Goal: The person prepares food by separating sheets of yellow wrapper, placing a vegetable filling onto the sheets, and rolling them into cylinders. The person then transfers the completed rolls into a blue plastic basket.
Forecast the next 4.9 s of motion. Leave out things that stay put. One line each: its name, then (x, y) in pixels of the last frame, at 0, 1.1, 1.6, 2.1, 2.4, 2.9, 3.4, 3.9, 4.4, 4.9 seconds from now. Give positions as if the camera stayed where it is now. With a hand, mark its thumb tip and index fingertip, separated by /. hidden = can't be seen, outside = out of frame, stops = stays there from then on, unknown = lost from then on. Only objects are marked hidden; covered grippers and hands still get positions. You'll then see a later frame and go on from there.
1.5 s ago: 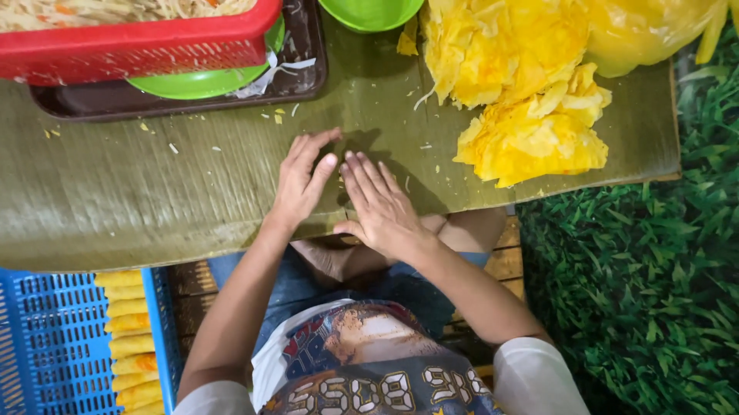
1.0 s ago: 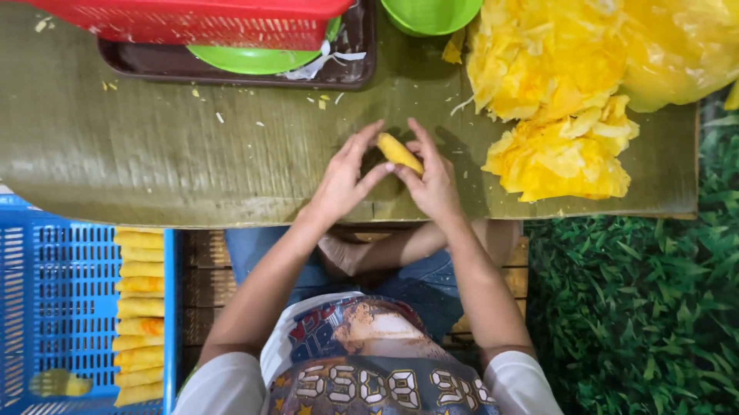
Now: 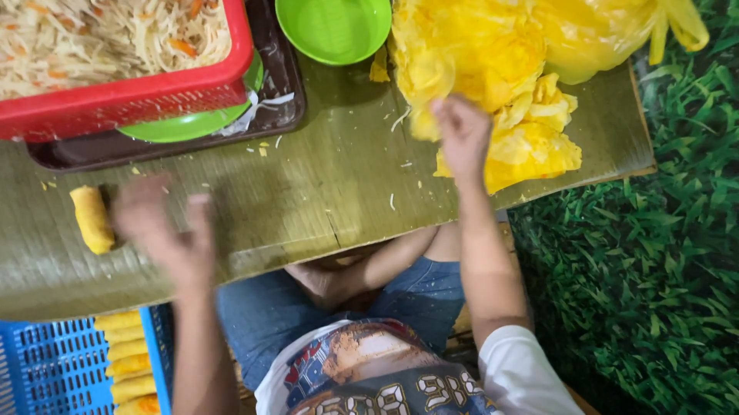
yellow spring roll wrapper: (431, 92) (362, 182) (365, 173) (367, 159) (362, 158) (357, 162) stops
torn yellow wrapper piece: hidden hidden hidden hidden hidden (525, 126) (421, 176) (378, 183) (360, 180) (361, 180)
left hand: (203, 196)/(175, 181) (321, 160)/(306, 122) (310, 168)/(314, 142) (306, 148)/(351, 105) (382, 174)/(378, 132) (379, 190)/(369, 144) (402, 202)/(402, 168) (352, 194)/(355, 181) (352, 200)/(351, 172) (348, 203)/(343, 170)
right hand: (425, 110)/(436, 134) (409, 193)/(404, 161) (421, 190)/(430, 139) (391, 194)/(411, 145) (405, 189)/(419, 149) (485, 128)/(521, 104) (440, 172)/(445, 145) (399, 146)/(407, 123) (377, 156)/(363, 133) (379, 170)/(357, 130)

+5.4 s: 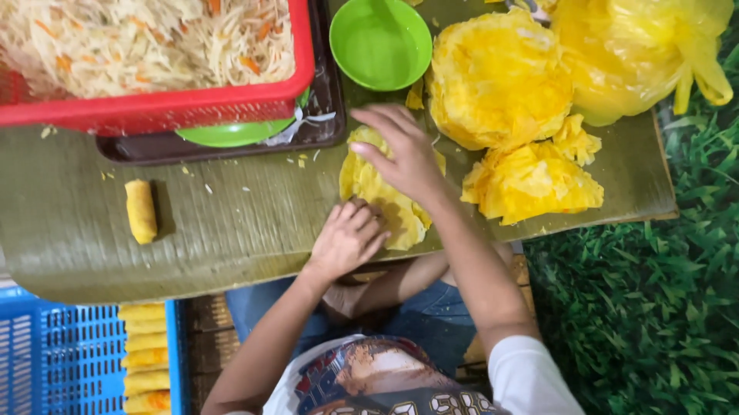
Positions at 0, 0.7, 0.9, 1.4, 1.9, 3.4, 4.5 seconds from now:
handful of shredded vegetable filling: hidden hidden (241, 71) (319, 147) (379, 206) (388, 209) (396, 209)
left hand: (389, 233)/(377, 225) (391, 232)/(376, 223) (391, 232)/(376, 224) (387, 232)/(378, 222) (380, 226)/(374, 223) (393, 238)/(384, 193) (385, 238)/(383, 236)
right hand: (352, 145)/(350, 117) (251, 84)/(211, 69) (258, 62)/(224, 63) unknown

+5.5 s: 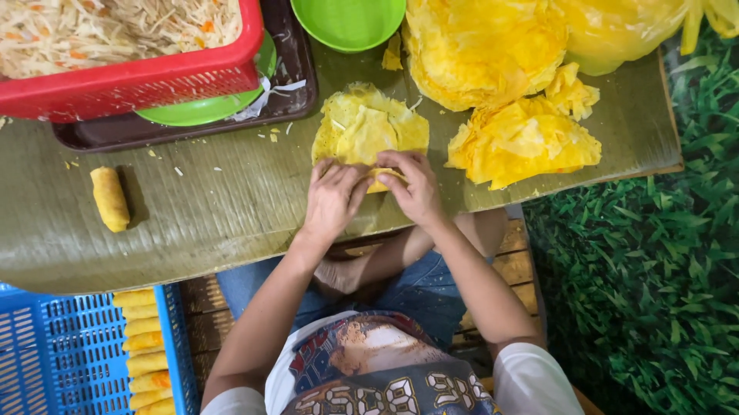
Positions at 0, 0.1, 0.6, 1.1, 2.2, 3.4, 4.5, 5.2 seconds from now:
yellow spring roll wrapper: (371, 138) (371, 139) (371, 139) (371, 136) (372, 132) (371, 129) (385, 127) (376, 129)
torn yellow wrapper piece: (371, 138) (371, 139) (371, 135) (371, 134) (369, 132) (366, 132) (383, 129) hidden
left hand: (371, 181)/(368, 171) (371, 177)/(368, 172) (366, 166)/(368, 157) (374, 184)/(369, 170) (368, 184)/(350, 157) (328, 172)/(310, 165) (365, 167)/(371, 152) (364, 165)/(378, 139)
right hand: (376, 177)/(377, 157) (382, 176)/(383, 160) (378, 184)/(377, 164) (380, 176)/(378, 159) (380, 168)/(362, 160) (371, 163)/(351, 156) (405, 169)/(402, 144) (405, 150)/(400, 130)

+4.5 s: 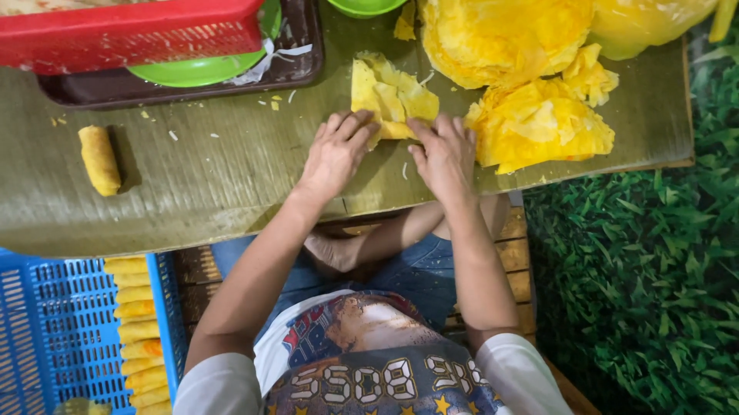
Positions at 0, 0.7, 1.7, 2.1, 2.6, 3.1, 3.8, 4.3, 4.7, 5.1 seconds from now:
yellow spring roll wrapper: (393, 101) (383, 102) (377, 115) (376, 116) (378, 117) (380, 134) (379, 135) (379, 133) (382, 128) (386, 134)
left hand: (369, 143)/(377, 128) (368, 141)/(385, 114) (370, 137)/(374, 129) (382, 154)/(379, 128) (379, 151)/(380, 129) (380, 167)/(382, 145) (372, 154)/(373, 147) (371, 153)/(367, 148) (377, 155)/(380, 144) (376, 147)/(376, 128)
right hand: (410, 148)/(409, 121) (412, 127)/(409, 105) (384, 145)/(392, 133) (379, 109)/(377, 87) (357, 55)/(362, 3) (372, 136)/(353, 108) (391, 167)/(389, 158) (393, 157)/(388, 146) (396, 148)/(385, 143) (388, 146)/(392, 129)

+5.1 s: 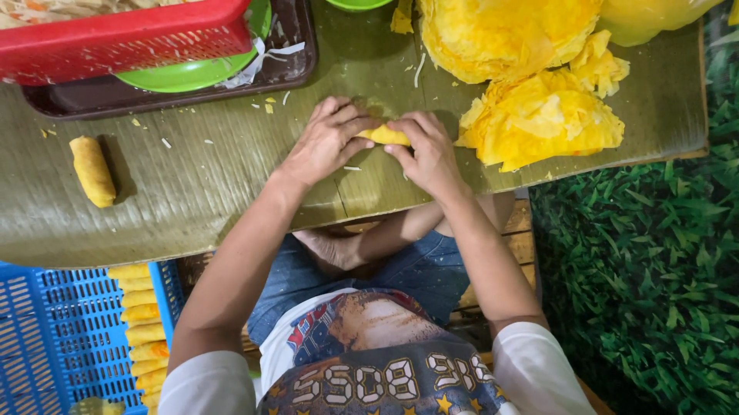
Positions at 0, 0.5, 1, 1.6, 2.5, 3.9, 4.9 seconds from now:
yellow spring roll wrapper: (383, 134) (383, 127) (383, 123) (363, 134) (395, 127) (123, 174) (123, 174)
yellow wrapper sheet with a pale edge: hidden hidden hidden hidden hidden outside (371, 129)
left hand: (374, 146)/(374, 127) (374, 136)/(364, 121) (379, 136)/(372, 122) (347, 127)/(349, 95) (389, 139)/(406, 105) (225, 141)/(215, 132) (378, 145)/(381, 130)
right hand: (386, 145)/(390, 127) (392, 136)/(393, 122) (389, 136)/(391, 122) (358, 147)/(364, 98) (456, 106)/(455, 82) outside/(516, 20) (395, 200)/(393, 174)

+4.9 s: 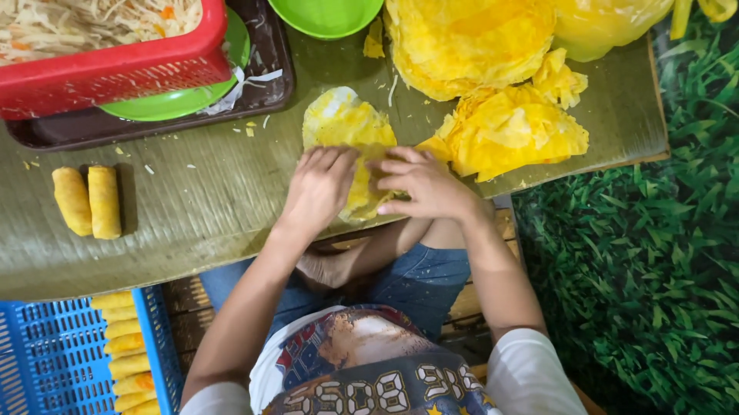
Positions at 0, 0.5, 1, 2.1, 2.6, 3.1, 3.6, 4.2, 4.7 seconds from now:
yellow wrapper sheet with a pale edge: (349, 150) (367, 136) (355, 135) stops
torn yellow wrapper piece: (499, 129) (501, 132) (471, 137) (366, 162) (361, 154) (366, 161) stops
small dark yellow wrapper scrap: (435, 150) (435, 150) (435, 150) (435, 150) (424, 151) (410, 119) (399, 109) (407, 112) (406, 106)
left hand: (356, 165)/(358, 150) (406, 144)/(391, 89) (435, 189)/(431, 122) (332, 140)/(338, 120) (381, 212)/(378, 180) (385, 212)/(387, 183) (381, 133)/(393, 112) (380, 89)/(392, 95) (407, 150)/(404, 132)
right hand: (375, 216)/(373, 192) (484, 135)/(504, 107) (509, 104)/(504, 98) (423, 132)/(415, 114) (427, 149)/(421, 138) (410, 116)/(407, 97) (408, 106)/(406, 87) (395, 170)/(399, 149) (408, 147)/(404, 133)

